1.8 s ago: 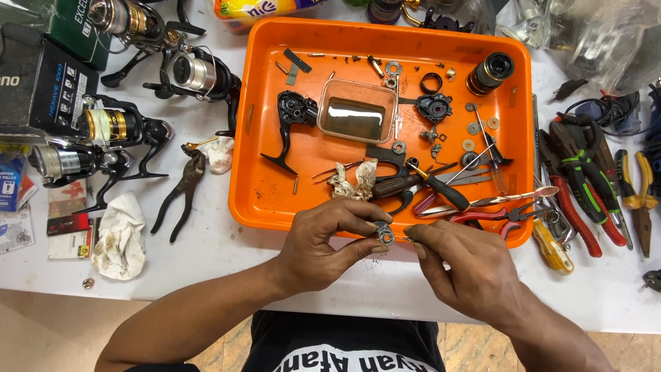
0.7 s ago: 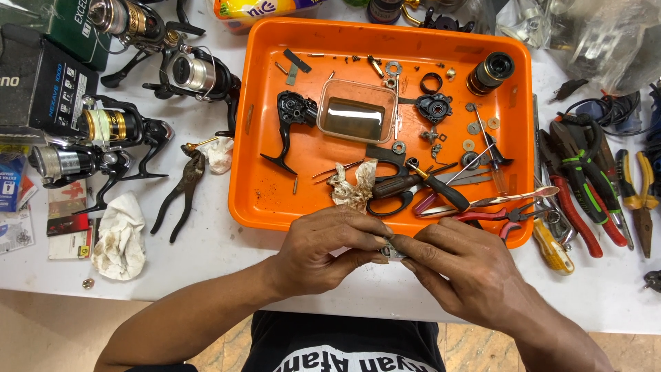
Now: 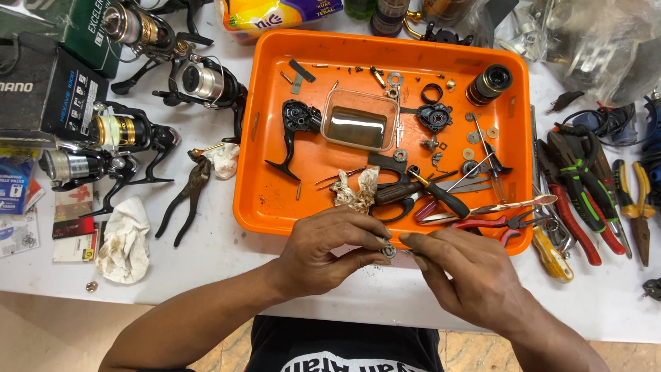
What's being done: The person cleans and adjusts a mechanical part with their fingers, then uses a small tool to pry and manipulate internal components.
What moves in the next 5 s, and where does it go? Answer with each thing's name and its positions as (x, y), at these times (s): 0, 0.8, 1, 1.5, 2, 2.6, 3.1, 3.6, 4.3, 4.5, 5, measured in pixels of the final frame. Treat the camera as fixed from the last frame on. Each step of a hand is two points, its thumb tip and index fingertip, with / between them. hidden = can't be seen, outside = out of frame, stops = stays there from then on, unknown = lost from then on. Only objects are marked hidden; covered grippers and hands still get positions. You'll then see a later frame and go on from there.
small metal reel gear part: (387, 250) (391, 253) (391, 253) (396, 264) (393, 261) (400, 269) (394, 265) (397, 258) (393, 253) stops
yellow utility knife: (410, 252) (413, 259) (413, 261) (414, 265) (423, 269) (435, 274) (429, 271) (432, 262) (427, 254) (425, 252) (419, 253)
left hand: (386, 261)/(381, 249) (387, 264)/(385, 250) (388, 264)/(383, 252) (392, 273)/(390, 261) (388, 270)/(386, 258) (395, 280)/(395, 269) (394, 274)/(397, 256) (394, 266)/(393, 260) (386, 255)/(398, 239) (386, 253)/(393, 237) (386, 254)/(386, 241)
right hand: (417, 257)/(409, 239) (419, 251)/(406, 243) (418, 250)/(405, 244) (417, 267)/(404, 259) (412, 256)/(406, 255) (413, 275)/(405, 270) (401, 277)/(401, 259) (412, 265)/(408, 257) (416, 260)/(419, 245) (409, 258)/(414, 241) (403, 258)/(407, 247)

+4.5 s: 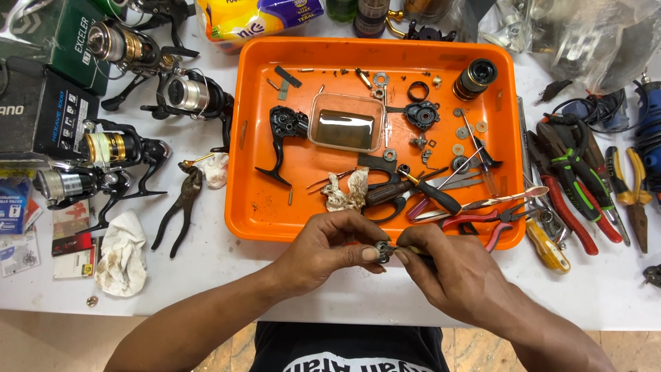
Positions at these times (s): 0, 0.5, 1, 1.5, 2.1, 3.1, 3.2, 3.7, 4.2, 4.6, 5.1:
yellow utility knife: (417, 251) (412, 252) (413, 253) (418, 258) (417, 252) (417, 261) (418, 256) (401, 264) (416, 263) (416, 260) (416, 257)
left hand: (376, 255)/(384, 238) (376, 256)/(375, 243) (379, 260)/(373, 247) (381, 260)/(378, 254) (377, 261)/(374, 252) (381, 266)/(377, 262) (375, 258)/(377, 254) (369, 252)/(373, 240) (376, 260)/(380, 242) (377, 265)/(373, 238) (378, 268)/(375, 245)
right hand: (401, 258)/(407, 241) (396, 258)/(400, 247) (394, 257)/(398, 250) (393, 260)/(400, 259) (399, 256)/(403, 249) (393, 266)/(400, 272) (401, 260)/(403, 260) (399, 270)/(402, 254) (404, 270)/(408, 251) (396, 264)/(399, 252) (397, 255)/(401, 255)

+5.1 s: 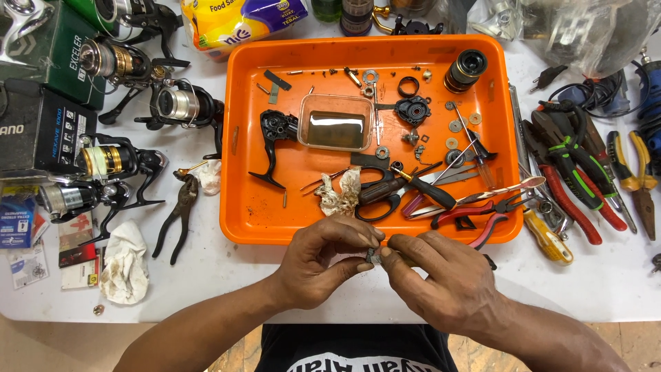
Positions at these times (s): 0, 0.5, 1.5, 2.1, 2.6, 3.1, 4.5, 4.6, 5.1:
small metal reel gear part: (374, 255) (373, 249) (378, 259) (371, 243) (387, 285) hidden (357, 266) (356, 266) (360, 270)
yellow utility knife: (406, 254) (405, 250) (408, 259) (421, 212) (517, 159) (512, 132) (487, 173) stops
black-handled craft tool with brass collar: (429, 189) (429, 189) (429, 189) (429, 189) (429, 189) (429, 189) (404, 276) stops
left hand: (368, 267)/(363, 244) (362, 253)/(363, 239) (371, 267)/(379, 244) (367, 250)/(376, 231) (388, 302)/(395, 282) (391, 309)/(401, 307) (354, 279)/(349, 250) (354, 278)/(349, 253) (364, 283)/(356, 263)
right hand: (386, 253)/(389, 253) (396, 251)/(400, 239) (386, 268)/(395, 280) (428, 222)/(405, 204) (515, 163)/(524, 163) (504, 135)/(510, 121) (411, 285)/(396, 274) (412, 284)/(396, 271) (407, 295)/(392, 271)

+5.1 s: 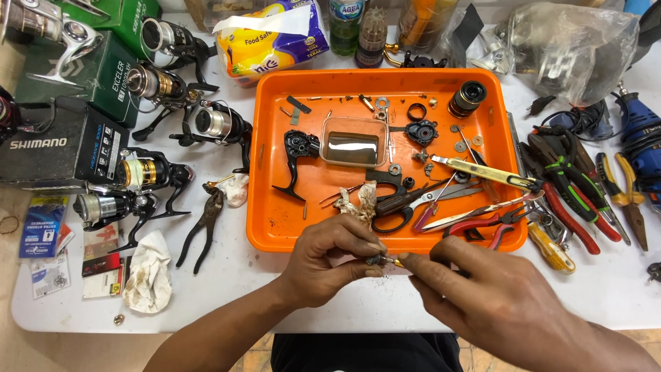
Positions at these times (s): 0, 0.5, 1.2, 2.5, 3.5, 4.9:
small metal reel gear part: (376, 260) (362, 247) (363, 243) (368, 248) (363, 247) (368, 261)
left hand: (379, 273)/(372, 254) (360, 256)/(355, 239) (361, 250)/(355, 236) (367, 255)/(365, 242) (361, 246)/(356, 238) (371, 252)/(366, 247)
right hand: (418, 281)/(405, 259) (409, 274)/(390, 257) (406, 273)/(390, 254) (407, 274)/(394, 255) (403, 274)/(393, 250) (403, 288)/(378, 265)

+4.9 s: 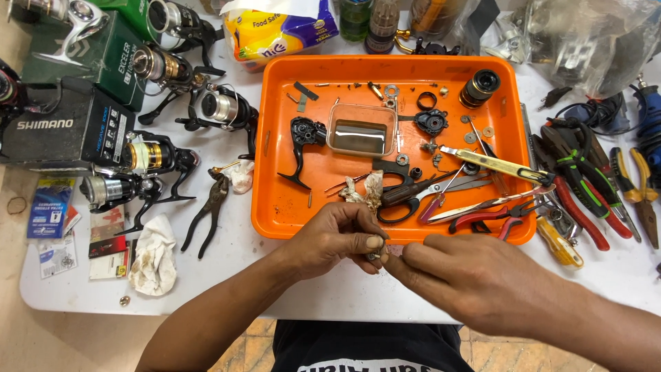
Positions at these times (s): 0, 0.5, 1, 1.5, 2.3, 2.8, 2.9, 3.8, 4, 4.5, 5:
small metal reel gear part: (375, 253) (377, 240) (380, 236) (375, 231) (376, 229) (370, 225) (369, 224) (376, 229) (372, 226) (370, 222) (363, 216)
black-handled craft tool with brass collar: hidden (428, 247) (420, 253) (417, 254) (416, 249) (429, 245) (428, 244) (416, 252) (422, 250) (420, 244) (413, 241)
left hand: (379, 244)/(374, 239) (376, 235)/(375, 232) (378, 235)/(375, 228) (374, 233)/(372, 225) (374, 230)/(371, 226) (369, 229)/(368, 222) (367, 229)/(364, 220) (379, 236)/(370, 229) (373, 234)/(366, 230) (370, 228)/(363, 222) (357, 214)/(357, 208)
right hand: (411, 281)/(386, 257) (415, 259)/(397, 238) (406, 265)/(402, 245) (417, 263)/(397, 241) (418, 256)/(398, 236) (405, 240)/(387, 235) (404, 237)/(386, 235) (404, 259)/(396, 235) (402, 249)/(389, 230) (396, 241)/(387, 225) (395, 239)/(385, 218)

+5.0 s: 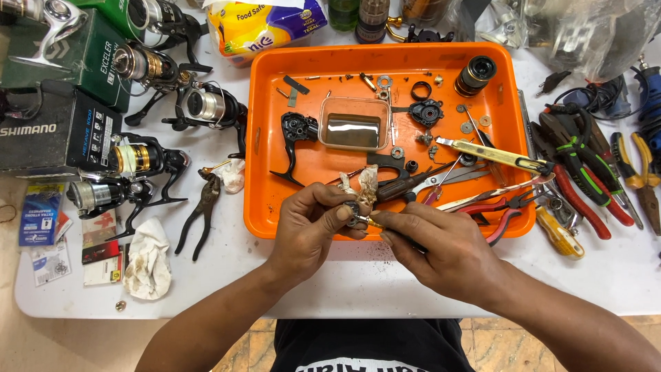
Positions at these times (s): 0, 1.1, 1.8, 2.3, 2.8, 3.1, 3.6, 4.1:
small metal reel gear part: (354, 213) (355, 211) (363, 225) (361, 228) (357, 222) (361, 223) (369, 226) (385, 233)
black-handled craft tool with brass collar: (406, 238) (404, 234) (402, 241) (397, 242) (414, 237) (414, 230) (432, 226) (422, 230)
left hand: (349, 211)/(348, 204) (352, 210)/(349, 202) (358, 217)/(352, 215) (359, 221)/(357, 218) (354, 213)/(351, 208) (356, 217)/(368, 201) (365, 230)/(370, 212) (382, 243)/(378, 227)
right hand: (388, 235)/(377, 214) (385, 239)/(380, 213) (401, 252)/(382, 232) (392, 252)/(380, 237) (410, 242)/(397, 238) (410, 230)/(391, 218) (400, 233)/(396, 220) (392, 240)/(388, 238)

